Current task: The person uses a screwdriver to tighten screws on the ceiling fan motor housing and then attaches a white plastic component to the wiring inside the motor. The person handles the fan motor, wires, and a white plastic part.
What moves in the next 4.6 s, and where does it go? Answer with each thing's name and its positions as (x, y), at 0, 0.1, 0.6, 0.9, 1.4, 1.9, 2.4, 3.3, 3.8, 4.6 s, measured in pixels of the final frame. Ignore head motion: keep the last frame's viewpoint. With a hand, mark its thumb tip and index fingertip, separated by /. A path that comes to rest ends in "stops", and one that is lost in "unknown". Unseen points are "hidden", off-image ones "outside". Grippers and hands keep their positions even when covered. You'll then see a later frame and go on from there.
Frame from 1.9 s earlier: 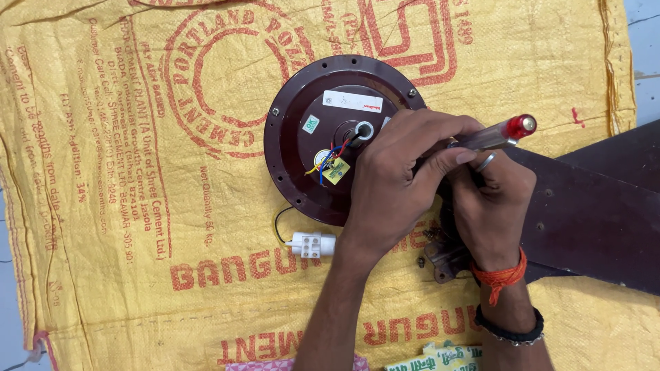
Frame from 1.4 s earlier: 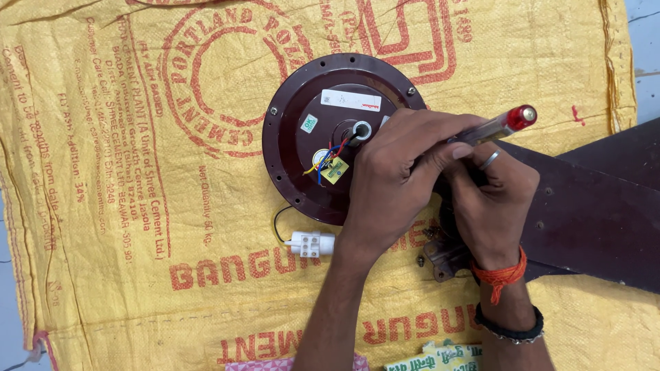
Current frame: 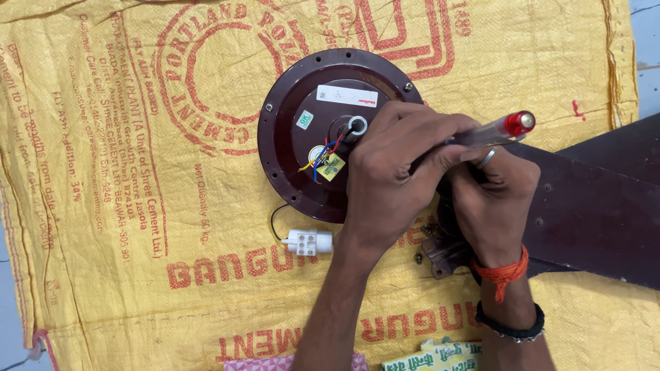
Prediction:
left hand: (467, 148)/(465, 128) (469, 149)/(465, 134) (489, 159)/(482, 126) (480, 154)/(474, 132) (489, 155)/(466, 136) (479, 150)/(463, 128) (480, 150)/(466, 132) (469, 143)/(465, 124) (470, 145)/(468, 123) (470, 141)/(474, 115)

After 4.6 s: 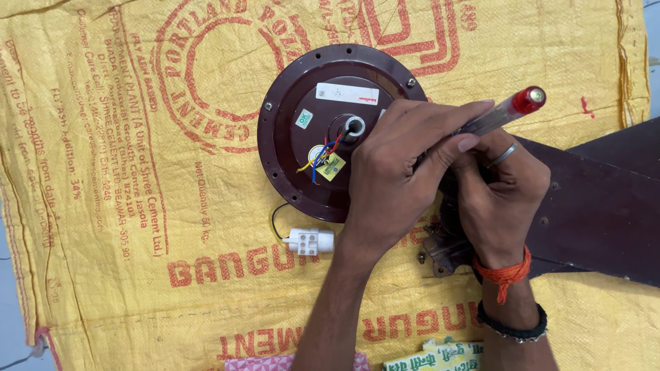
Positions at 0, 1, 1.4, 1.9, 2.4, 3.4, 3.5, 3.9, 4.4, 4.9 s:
left hand: (473, 138)/(477, 111) (471, 141)/(464, 123) (478, 146)/(467, 124) (477, 143)/(480, 113) (474, 139)/(486, 112) (471, 142)/(475, 117) (469, 137)/(476, 117) (465, 135)/(476, 117) (473, 144)/(477, 116) (475, 149)/(468, 130)
right hand: (457, 140)/(460, 152) (456, 142)/(460, 154) (463, 144)/(463, 150) (461, 144)/(470, 164) (457, 143)/(466, 167) (455, 143)/(459, 154) (454, 145)/(457, 136) (456, 144)/(456, 140) (462, 145)/(467, 163) (458, 146)/(461, 156)

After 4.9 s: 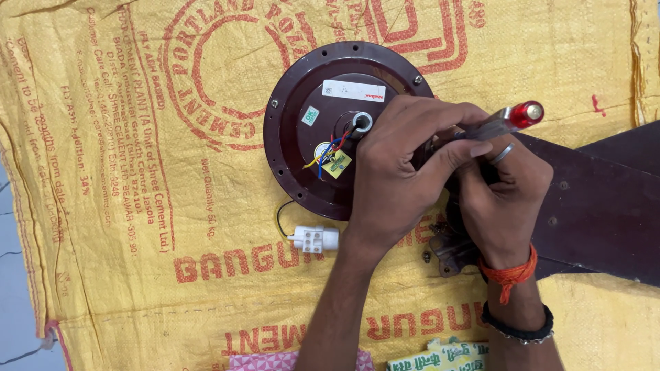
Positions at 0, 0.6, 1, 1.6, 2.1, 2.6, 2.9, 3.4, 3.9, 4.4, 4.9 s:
clear tester screwdriver with red cap: (492, 127) (516, 121) (511, 113) (508, 120) (497, 123) (497, 127) (494, 117) stops
left hand: (482, 147)/(475, 128) (472, 132)/(482, 118) (473, 131)/(476, 115) (481, 137)/(486, 112) (482, 142)/(475, 120) (484, 146)/(476, 124) (477, 139)/(475, 114) (472, 135)/(478, 112) (479, 143)/(477, 118) (479, 140)/(483, 111) (476, 138)/(481, 112)
right hand: (466, 145)/(469, 154) (460, 141)/(467, 135) (460, 141)/(463, 135) (464, 143)/(464, 147) (462, 145)/(466, 154) (468, 143)/(470, 156) (459, 140)/(462, 146) (454, 141)/(456, 145) (462, 146)/(465, 155) (457, 142)/(461, 157) (455, 142)/(460, 159)

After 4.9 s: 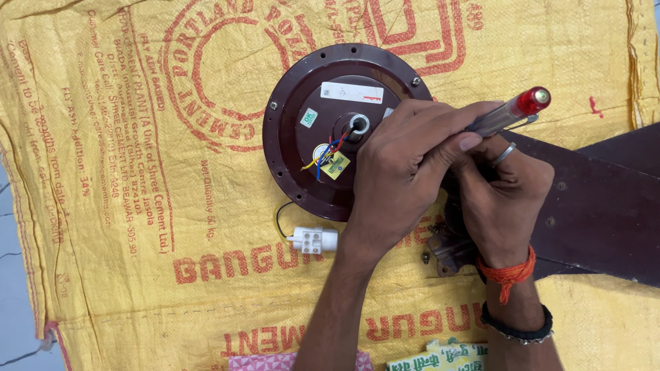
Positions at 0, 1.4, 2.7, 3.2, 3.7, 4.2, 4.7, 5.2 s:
clear tester screwdriver with red cap: (496, 121) (494, 121) (482, 125) (491, 139) (490, 130) (491, 133) (481, 128) (512, 121)
left hand: (475, 139)/(481, 113) (472, 139)/(480, 112) (487, 142)/(478, 120) (494, 154)/(482, 131) (486, 145)/(473, 129) (488, 154)/(492, 121) (483, 143)/(461, 129) (477, 137)/(484, 117)
right hand: (455, 143)/(460, 160) (453, 145)/(459, 154) (468, 142)/(467, 150) (469, 155)/(473, 154) (465, 144)/(467, 153) (467, 148)/(469, 155) (460, 144)/(459, 148) (465, 144)/(466, 155)

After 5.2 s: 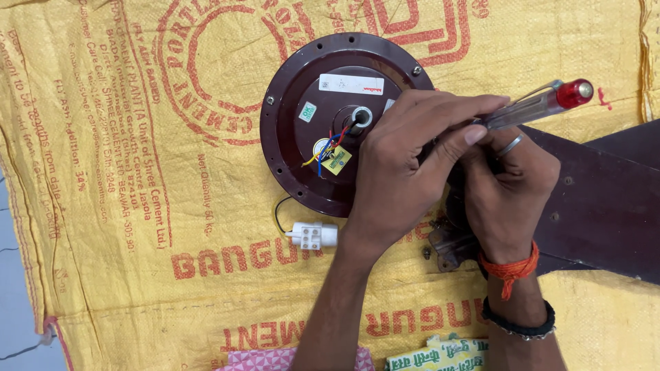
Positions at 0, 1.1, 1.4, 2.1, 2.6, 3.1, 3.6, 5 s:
clear tester screwdriver with red cap: (520, 111) (504, 108) (519, 111) (515, 115) (514, 114) (510, 118) (506, 122) (505, 116)
left hand: (482, 129)/(490, 108) (482, 132)/(486, 98) (475, 123)/(489, 98) (484, 136)/(499, 109) (483, 132)/(491, 110) (485, 136)/(480, 118) (485, 137)/(488, 112) (483, 137)/(482, 113)
right hand: (469, 136)/(470, 148) (464, 130)/(467, 142) (466, 132)/(471, 138) (470, 132)/(473, 151) (470, 130)/(475, 148) (467, 130)/(472, 142) (473, 138)/(477, 148) (467, 132)/(468, 125)

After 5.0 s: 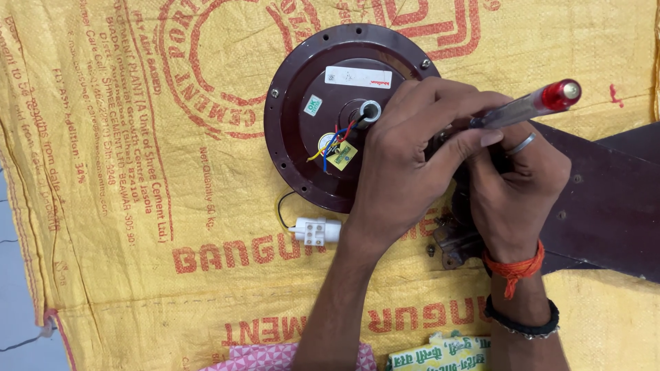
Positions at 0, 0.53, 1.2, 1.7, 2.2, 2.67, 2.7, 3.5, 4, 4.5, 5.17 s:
clear tester screwdriver with red cap: (517, 110) (514, 111) (493, 115) (522, 110) (531, 115) (522, 112) (523, 112) (512, 110) (524, 118) (518, 107) (495, 107)
left hand: (493, 133)/(492, 108) (488, 131)/(492, 108) (502, 134)/(495, 102) (492, 129)/(511, 98) (494, 133)/(523, 103) (491, 131)/(513, 100) (491, 130)/(513, 99) (490, 130)/(486, 107) (491, 134)/(492, 112) (495, 129)/(479, 113) (497, 125)/(467, 119)
right hand: (475, 127)/(476, 120) (474, 127)/(478, 139) (478, 124)/(481, 137) (473, 122)/(478, 130) (477, 124)/(484, 134) (477, 125)/(480, 136) (477, 125)/(480, 135) (468, 124)/(472, 126) (481, 127)/(484, 142) (475, 123)/(473, 125) (469, 131)/(472, 125)

